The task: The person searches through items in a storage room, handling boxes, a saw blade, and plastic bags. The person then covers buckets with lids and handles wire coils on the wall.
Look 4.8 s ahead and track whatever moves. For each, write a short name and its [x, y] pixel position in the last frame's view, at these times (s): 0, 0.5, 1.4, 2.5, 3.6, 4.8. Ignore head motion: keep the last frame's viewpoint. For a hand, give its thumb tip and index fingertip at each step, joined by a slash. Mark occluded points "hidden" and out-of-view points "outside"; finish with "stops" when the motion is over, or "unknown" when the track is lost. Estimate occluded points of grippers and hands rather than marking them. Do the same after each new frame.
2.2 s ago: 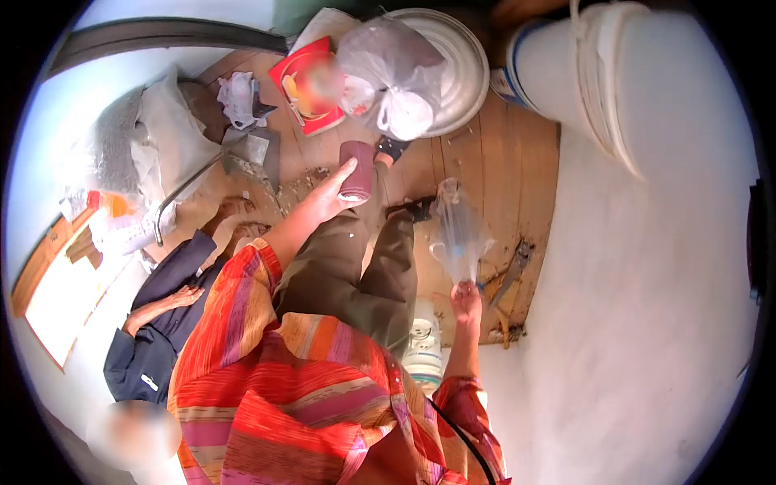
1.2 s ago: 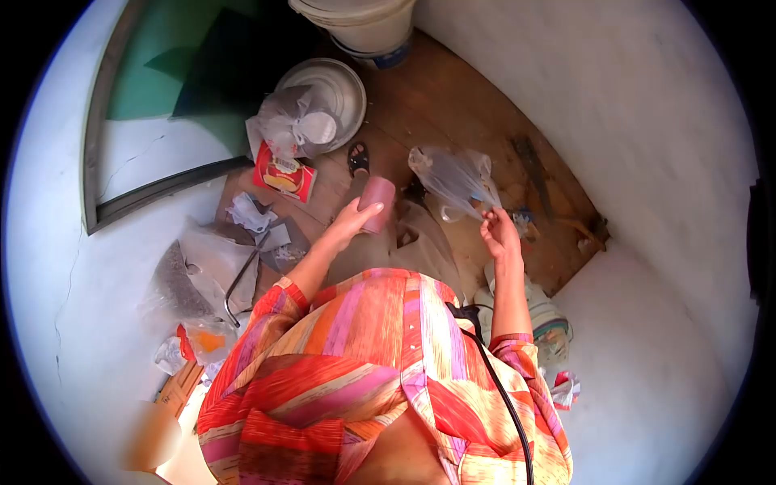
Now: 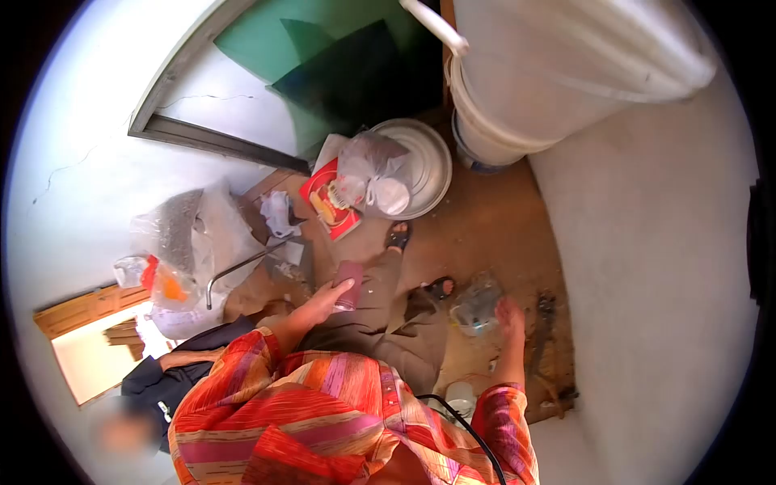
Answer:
maroon sandpaper roll: [348, 285] [357, 182] [370, 162] [349, 177] stops
white bucket with plain lid: [570, 61] [570, 61] [570, 61] [570, 61] [570, 61] [542, 15]
left hand: [350, 279]/[355, 281] [357, 187]/[345, 182] [362, 161]/[351, 154] [282, 312]/[285, 314] [387, 373]/[392, 371] outside
right hand: [512, 298]/[508, 297] [512, 280]/[509, 281] [509, 276]/[511, 278] [379, 247]/[382, 242] [310, 277]/[318, 271] unknown

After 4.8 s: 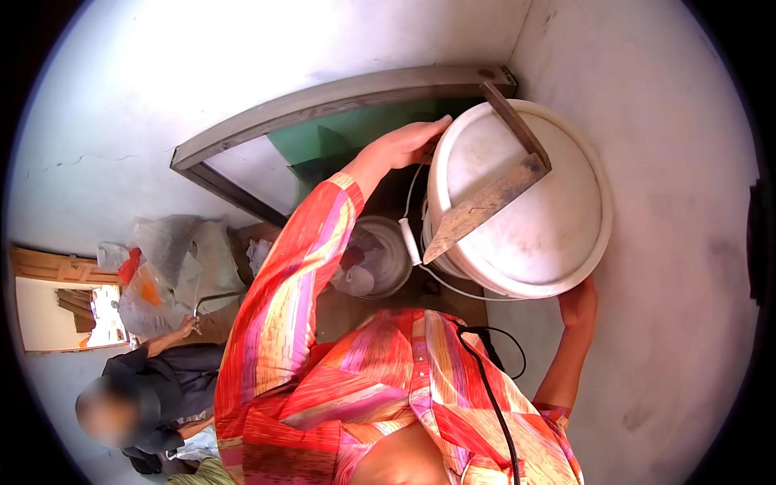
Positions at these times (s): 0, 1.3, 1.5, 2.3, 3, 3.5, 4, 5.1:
white bucket with plain lid: [515, 200] [512, 218] [513, 217] [512, 221] [514, 222] [452, 222] [392, 225] [353, 252]
rusty L-shaped carpenter's square: [507, 184] [518, 196] [520, 196] [526, 194] [528, 208] [442, 207] [362, 204] [337, 246]
left hand: [450, 119]/[461, 135] [438, 119]/[453, 137] [439, 122]/[456, 137] [426, 119]/[442, 145] [426, 125]/[443, 149] [335, 198]/[358, 203] [293, 219]/[309, 221] [307, 266]/[317, 267]
right hand: [588, 266]/[575, 255] [581, 251]/[575, 249] [578, 244]/[574, 243] [578, 229]/[575, 229] [591, 238]/[587, 238] [548, 198]/[547, 201] [443, 166]/[446, 176] [381, 217]/[380, 225]

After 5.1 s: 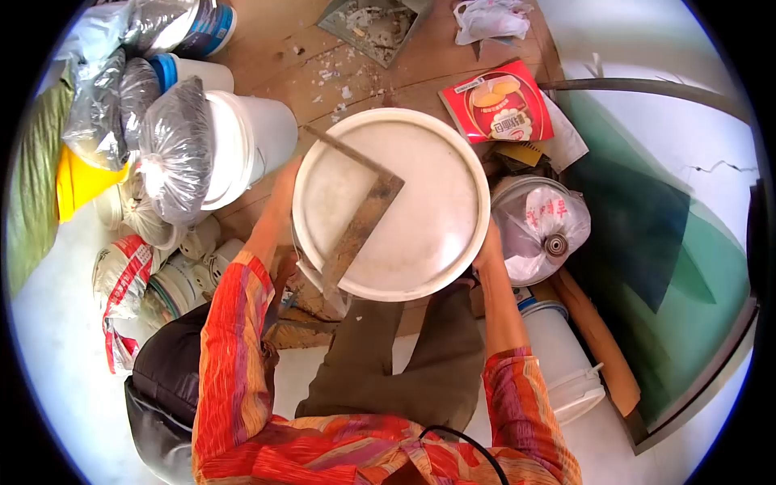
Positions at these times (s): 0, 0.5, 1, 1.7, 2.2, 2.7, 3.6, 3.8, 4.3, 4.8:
white bucket with plain lid: [390, 204] [405, 164] [418, 163] stops
rusty L-shaped carpenter's square: [375, 204] [396, 157] [407, 156] stops
stained white bucket lid with spout cap: hidden hidden hidden [584, 422] [573, 423] [575, 428] [580, 440] [584, 460] [582, 461] [582, 467]
left hand: [299, 159]/[316, 162] [339, 124]/[348, 129] [301, 162]/[303, 164] [551, 358]/[550, 354] [566, 414]/[573, 401] [567, 421]/[580, 406] [576, 435]/[582, 425] [580, 472]/[590, 462] [574, 446]/[579, 439] [579, 421]/[582, 411]
right hand: [481, 207]/[466, 205] [482, 173]/[470, 175] [491, 193]/[482, 195] [558, 393]/[552, 389] [527, 418]/[528, 410] [527, 421]/[527, 413] [526, 441]/[526, 434] [536, 468]/[535, 464] [551, 483]/[554, 476] [552, 483]/[558, 474]

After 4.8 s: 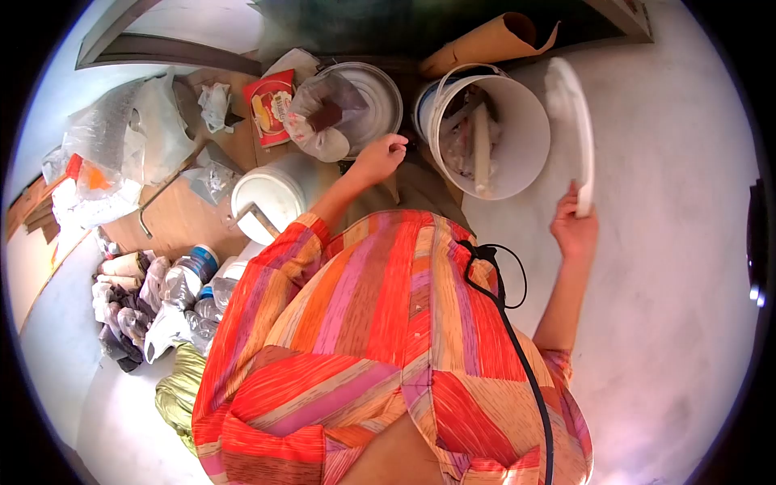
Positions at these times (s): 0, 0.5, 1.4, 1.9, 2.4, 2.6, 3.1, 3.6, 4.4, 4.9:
maroon sandpaper roll: [325, 116] [325, 116] [327, 112] [339, 131] [386, 265] [388, 276] [387, 293] [392, 299] stops
stained white bucket lid with spout cap: [572, 136] [568, 158] [443, 276] [424, 252] [420, 226] [427, 234] [425, 252] [436, 269] [436, 294] [438, 297]
knotted translucent bag of items with red print: [325, 116] [325, 116] [325, 116] [325, 116] [325, 116] [325, 116] [329, 113] [320, 121] [475, 158] [478, 130]
left hand: [401, 153]/[402, 143] [343, 177]/[342, 168] [328, 119]/[315, 108] [336, 133]/[331, 143] [374, 275]/[374, 249] [364, 183]/[360, 182] [330, 126]/[317, 125] [304, 122]/[302, 124] [527, 140]/[530, 142] [497, 143]/[521, 138]
right hand: [585, 197]/[574, 181] [585, 225]/[572, 207] [450, 337]/[442, 319] [422, 297]/[418, 283] [412, 267]/[403, 253] [414, 275]/[405, 261] [410, 290]/[406, 280] [420, 301]/[415, 289] [413, 307]/[411, 298] [412, 309]/[410, 299]

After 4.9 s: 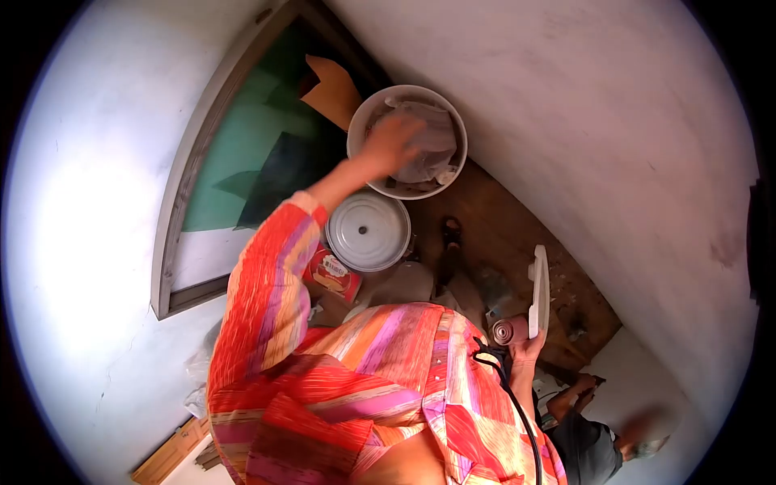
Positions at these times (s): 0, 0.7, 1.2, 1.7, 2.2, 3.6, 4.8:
maroon sandpaper roll: [510, 330] [493, 301] [420, 206] [401, 175] hidden hidden hidden
stained white bucket lid with spout cap: [538, 292] [525, 267] [520, 263] [509, 266] [500, 245] [432, 161] [426, 164]
left hand: [414, 147]/[421, 124] [471, 261]/[466, 251] [406, 218]/[408, 190] [389, 160]/[399, 148] [401, 187]/[404, 174] [381, 173]/[370, 159] [376, 149]/[365, 142]
right hand: [537, 322]/[528, 316] [521, 296]/[512, 285] [512, 301]/[508, 295] [507, 321]/[505, 308] [506, 305]/[506, 294] [490, 164]/[500, 162] [492, 151]/[503, 142]

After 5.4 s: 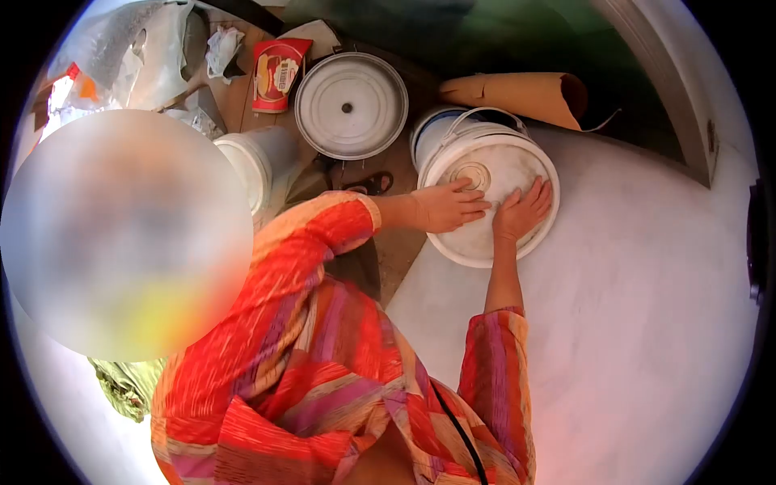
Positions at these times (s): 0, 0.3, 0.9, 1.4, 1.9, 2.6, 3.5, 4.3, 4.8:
white bucket with plain lid: [252, 170] [252, 170] [252, 170] [252, 170] [252, 170] [252, 170] [245, 176] [242, 176] [228, 178]
stained white bucket lid with spout cap: [490, 196] [484, 196] [454, 236] [454, 236] [454, 236] [454, 236] hidden hidden hidden
left hand: [461, 222]/[482, 211] [458, 223]/[476, 214] [299, 204]/[307, 197] [210, 212]/[213, 208] [240, 197]/[247, 193] [207, 235]/[213, 231] [214, 204]/[223, 202] [209, 207]/[219, 201] [201, 207]/[209, 201]
right hand: [518, 185]/[538, 175] [517, 187]/[536, 179] [479, 218]/[490, 200] [353, 321]/[355, 318] [352, 328]/[355, 323] [301, 218]/[309, 210] [248, 141]/[253, 146] [252, 142]/[253, 146] [234, 140]/[237, 146]

